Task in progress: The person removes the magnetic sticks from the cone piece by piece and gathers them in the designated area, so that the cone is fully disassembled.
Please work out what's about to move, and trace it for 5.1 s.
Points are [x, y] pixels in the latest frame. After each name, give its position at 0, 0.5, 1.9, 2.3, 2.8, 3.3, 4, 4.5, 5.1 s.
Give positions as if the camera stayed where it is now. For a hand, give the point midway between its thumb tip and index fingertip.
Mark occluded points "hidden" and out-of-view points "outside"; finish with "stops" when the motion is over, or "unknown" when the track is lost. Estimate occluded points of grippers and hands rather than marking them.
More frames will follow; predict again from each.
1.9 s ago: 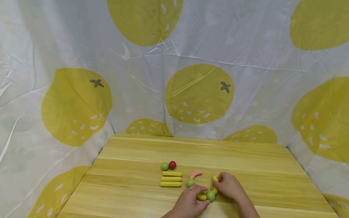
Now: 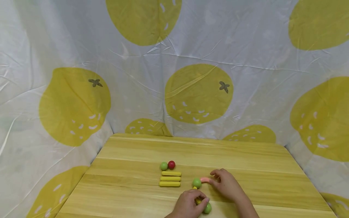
curved pink magnetic stick: [207, 180] [208, 182] [234, 174] [235, 178] [233, 175] [236, 177] stops
green magnetic ball: [197, 183] [198, 185] [198, 188] [198, 189] [197, 187] [195, 185] [195, 186] [192, 179] [158, 158]
left hand: [205, 201] [197, 187] [197, 190] [196, 190] [195, 187] [194, 186] [194, 186] [190, 179] [157, 159]
right hand: [206, 179] [201, 184] [229, 174] [231, 178] [225, 173] [197, 198] stops

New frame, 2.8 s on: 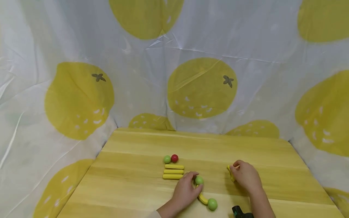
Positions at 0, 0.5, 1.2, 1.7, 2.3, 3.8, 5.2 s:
green magnetic ball: [199, 180] [198, 179] [197, 179] [195, 173] [162, 153] [160, 158] hidden
curved yellow magnetic stick: [201, 197] [202, 188] [203, 188] [202, 188] [203, 187] [203, 186] [203, 181]
green magnetic ball: [212, 204] hidden hidden hidden hidden hidden [209, 194]
left hand: [198, 181] [197, 180] [197, 180] [192, 173] [160, 154] [156, 158] [175, 161]
right hand: [227, 168] [199, 191] [200, 193] [200, 192] [201, 191] [201, 191] [197, 179]

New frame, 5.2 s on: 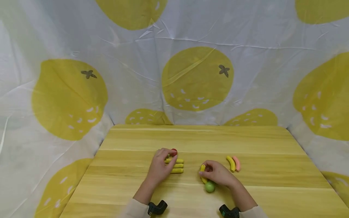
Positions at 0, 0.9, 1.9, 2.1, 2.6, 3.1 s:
curved yellow magnetic stick: [203, 174] [204, 170] [204, 167] [215, 158] [238, 155] [245, 159]
green magnetic ball: [209, 187] [199, 182] [198, 180] [197, 180] [172, 157] [152, 152]
left hand: [173, 156] [197, 183] [197, 183] [196, 183] [171, 158] [149, 152]
right hand: [196, 172] [197, 170] [201, 164] [210, 158] [234, 153] [242, 154]

